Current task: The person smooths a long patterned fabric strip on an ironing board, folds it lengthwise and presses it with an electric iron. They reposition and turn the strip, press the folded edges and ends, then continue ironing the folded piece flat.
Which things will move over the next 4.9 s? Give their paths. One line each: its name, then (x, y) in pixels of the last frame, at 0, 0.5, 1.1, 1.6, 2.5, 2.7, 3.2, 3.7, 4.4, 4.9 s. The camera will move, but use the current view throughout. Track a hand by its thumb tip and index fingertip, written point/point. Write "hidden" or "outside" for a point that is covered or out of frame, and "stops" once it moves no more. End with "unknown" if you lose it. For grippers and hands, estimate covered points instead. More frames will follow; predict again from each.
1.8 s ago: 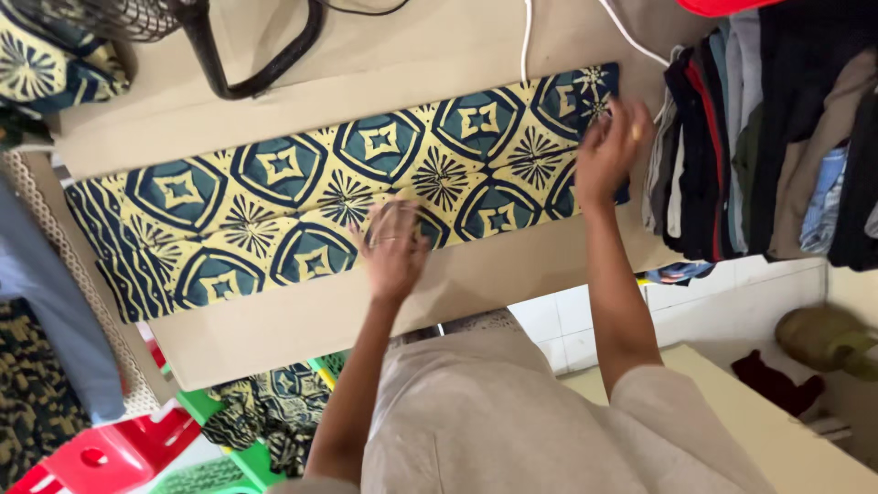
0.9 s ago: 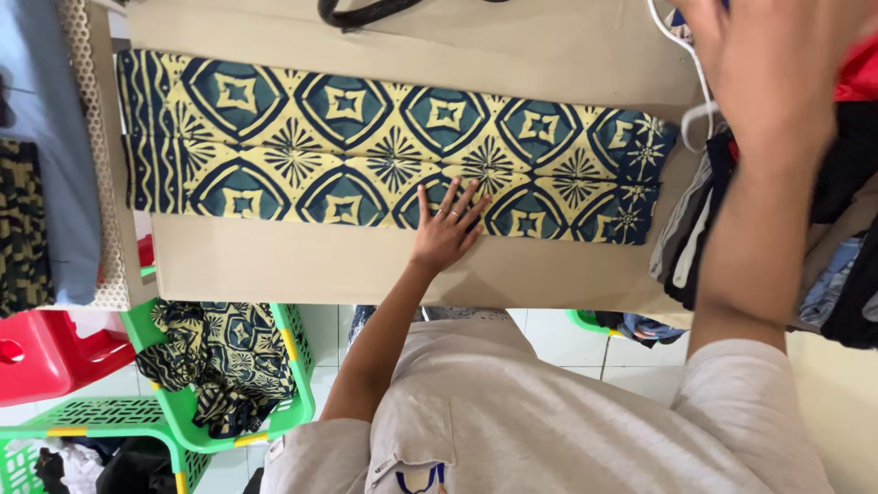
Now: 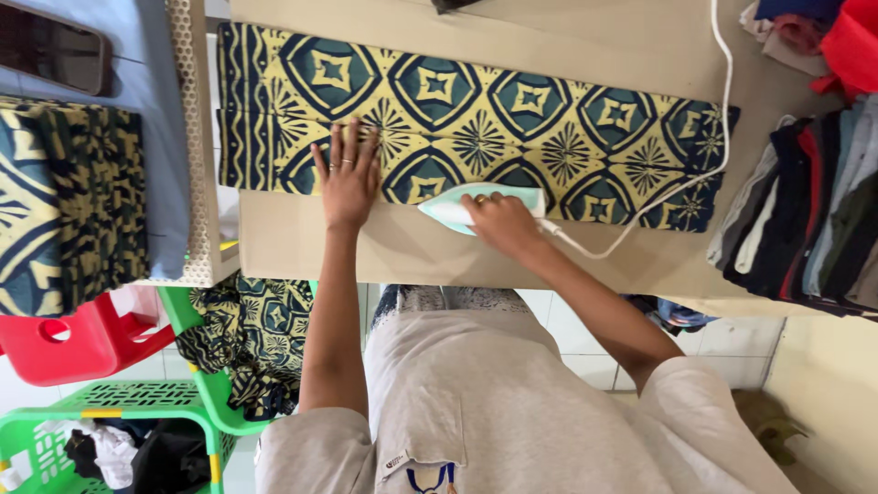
mint and white electric iron: (480, 209) (401, 156) (458, 204) (466, 198) (491, 193) (502, 205) (525, 205) (564, 205) (611, 216) (625, 220)
left hand: (374, 161)/(372, 129) (289, 165)/(279, 129) (392, 178)/(388, 147) (399, 182)/(393, 142) (449, 172)/(452, 138) (449, 169)/(453, 136) (462, 171)/(464, 136) (493, 182)/(501, 149) (488, 182)/(496, 149) (546, 198)/(557, 167)
right hand: (471, 225)/(473, 200) (400, 155)/(390, 132) (461, 200)/(465, 175) (440, 189)/(478, 167) (482, 172)/(515, 169) (492, 183)/(525, 186) (518, 185)/(549, 183) (564, 181)/(594, 185) (611, 194)/(637, 200) (621, 205)/(649, 208)

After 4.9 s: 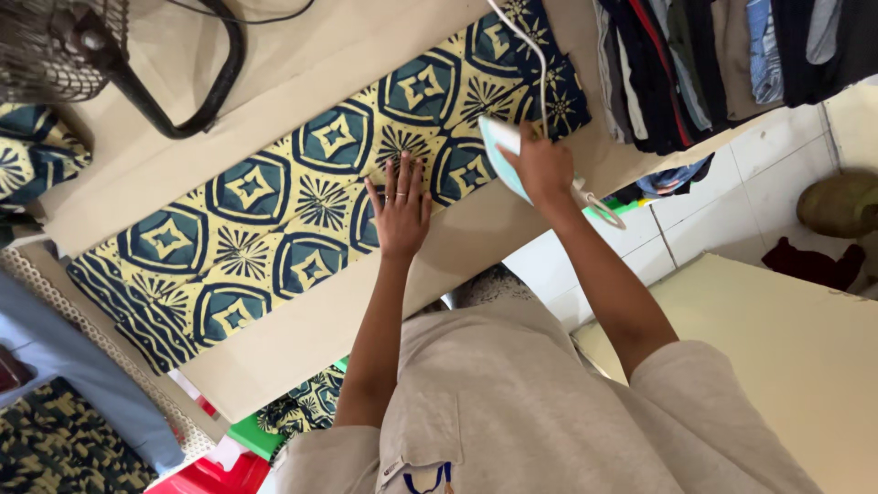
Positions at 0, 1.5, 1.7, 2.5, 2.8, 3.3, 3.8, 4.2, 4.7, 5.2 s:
mint and white electric iron: (514, 158) (778, 103) (752, 99) (549, 133) (565, 125) (578, 116) (490, 137) (417, 197) (363, 222) (285, 237)
left hand: (424, 194)/(413, 162) (561, 199)/(591, 169) (532, 180)/(537, 174) (448, 192)/(411, 157) (440, 189)/(410, 158) (429, 189)/(408, 157) (338, 228)/(318, 202) (306, 242)/(282, 219) (247, 286)/(220, 269) (206, 313)/(173, 311)
right hand: (498, 150)/(526, 133) (855, 63)/(837, 78) (772, 88)/(797, 92) (535, 114)/(564, 100) (553, 100)/(583, 98) (571, 86)/(603, 84) (490, 147)/(500, 115) (398, 222)/(401, 195) (352, 252)/(344, 224) (281, 270)/(261, 241)

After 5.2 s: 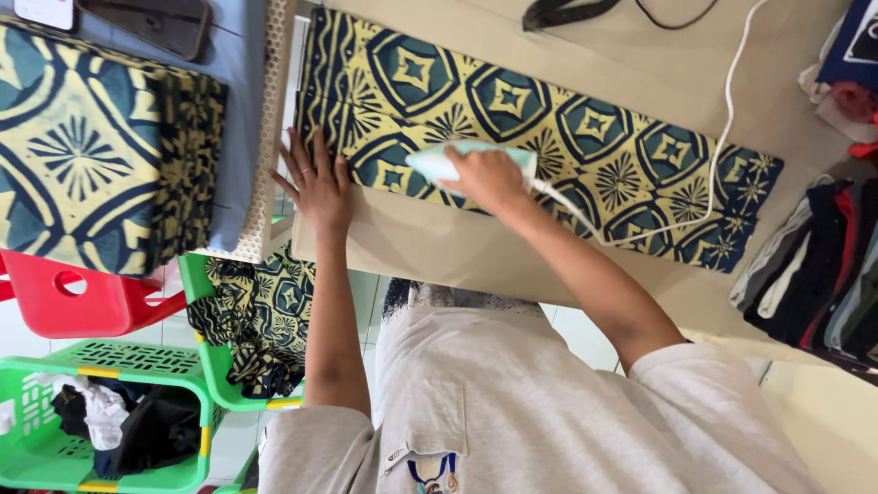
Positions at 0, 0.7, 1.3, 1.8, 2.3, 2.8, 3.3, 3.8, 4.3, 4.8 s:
mint and white electric iron: (472, 165) (383, 160) (350, 152) (374, 143) (381, 158) (356, 163) (430, 191) (513, 213) (503, 188) (536, 213)
left hand: (341, 157)/(316, 130) (275, 156)/(268, 133) (262, 180)/(256, 163) (329, 172)/(306, 165) (293, 164)/(276, 151) (252, 183)/(248, 163) (314, 162)/(291, 148) (308, 168)/(281, 155) (441, 163)/(424, 131) (436, 164)/(419, 130)
right hand: (441, 183)/(449, 149) (349, 185)/(364, 161) (314, 176)/(320, 147) (340, 153)/(353, 123) (348, 174)/(355, 143) (322, 185)/(330, 159) (397, 206)/(409, 181) (483, 214)/(502, 194) (478, 186)/(503, 159) (514, 204)/(539, 186)

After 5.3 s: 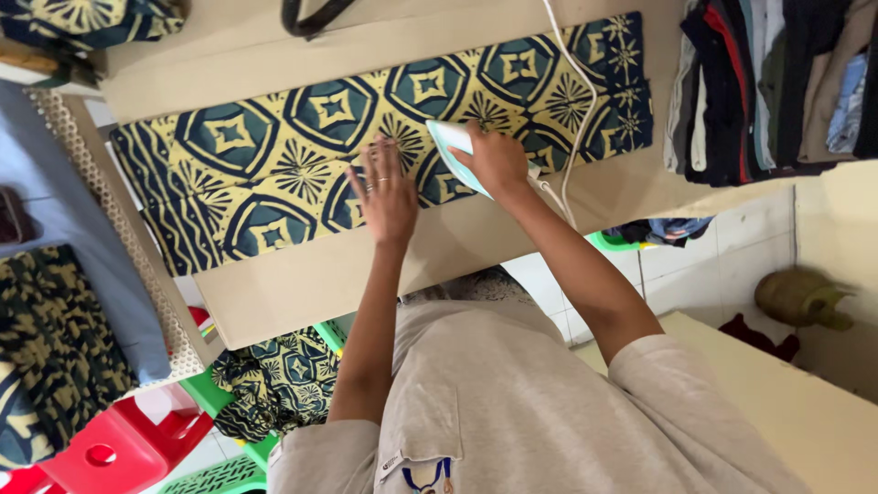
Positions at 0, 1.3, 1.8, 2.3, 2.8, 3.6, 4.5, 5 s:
green and yellow patterned fabric strip: (394, 141) (394, 141) (394, 141) (394, 141) (394, 141) (404, 143) (407, 174) (410, 177)
mint and white electric iron: (473, 158) (630, 128) (619, 80) outside outside outside hidden hidden
left hand: (401, 176)/(382, 145) (468, 173)/(458, 139) (463, 174)/(452, 141) (415, 181)/(396, 155) (357, 165)/(351, 142) (206, 145)/(207, 129) (179, 258)/(179, 258) (187, 272)/(187, 268)
right hand: (452, 151)/(475, 127) (623, 103)/(654, 106) (613, 74)/(646, 59) outside outside (619, 45)/(622, 32) (648, 109)/(646, 104) (645, 126)/(645, 121)

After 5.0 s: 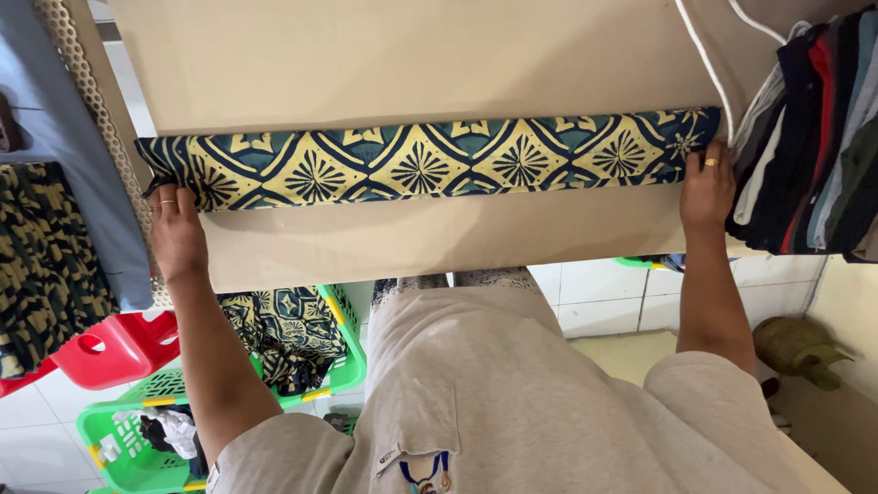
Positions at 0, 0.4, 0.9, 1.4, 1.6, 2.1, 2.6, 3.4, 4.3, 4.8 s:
left hand: (186, 207)/(186, 203) (188, 207)/(188, 200) (178, 209)/(176, 207) (290, 173)/(283, 168) (432, 150)/(431, 111) (454, 154)/(453, 113) (432, 182)/(444, 153) (421, 184)/(435, 166) (454, 186)/(454, 170) (440, 193)/(454, 176)
right hand: (696, 159)/(698, 154) (694, 163)/(697, 157) (695, 163)/(699, 150) (644, 150)/(655, 120) (509, 132)/(512, 90) (470, 151)/(473, 111) (498, 182)/(495, 164) (500, 188)/(494, 175) (573, 163)/(595, 149) (658, 150)/(656, 158)

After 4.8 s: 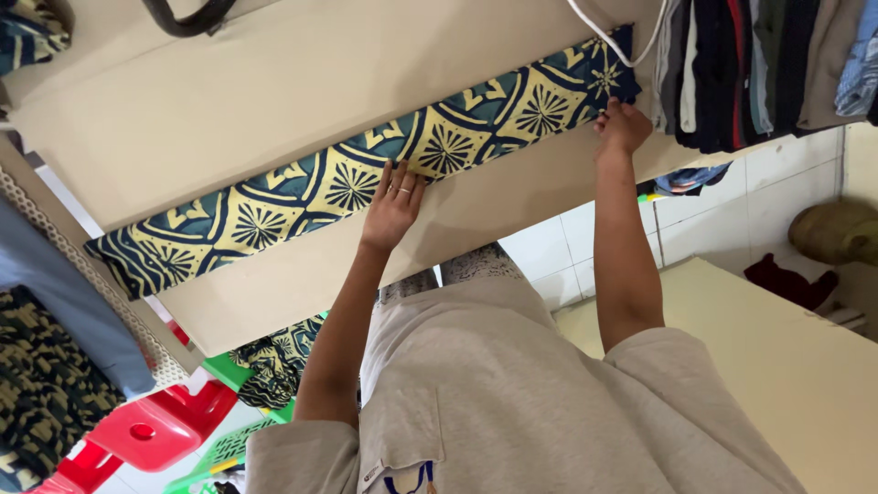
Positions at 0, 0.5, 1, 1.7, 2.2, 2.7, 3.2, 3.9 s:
green and yellow patterned fabric strip: (380, 167) (380, 167) (380, 167) (380, 167) (380, 167) (380, 167) (380, 167) (360, 147)
left hand: (412, 196)/(419, 175) (419, 186)/(413, 167) (442, 155)/(429, 116) (447, 161)/(430, 118) (452, 159)/(432, 116) (375, 163)/(337, 135) (307, 202)/(260, 210) (234, 160)/(252, 151)
right hand: (612, 81)/(613, 89) (614, 86)/(629, 89) (437, 127)/(446, 78) (577, 42)/(618, 3) (491, 77)/(527, 37) (455, 110)/(454, 71) (391, 203)/(369, 171) (352, 95)/(355, 90)

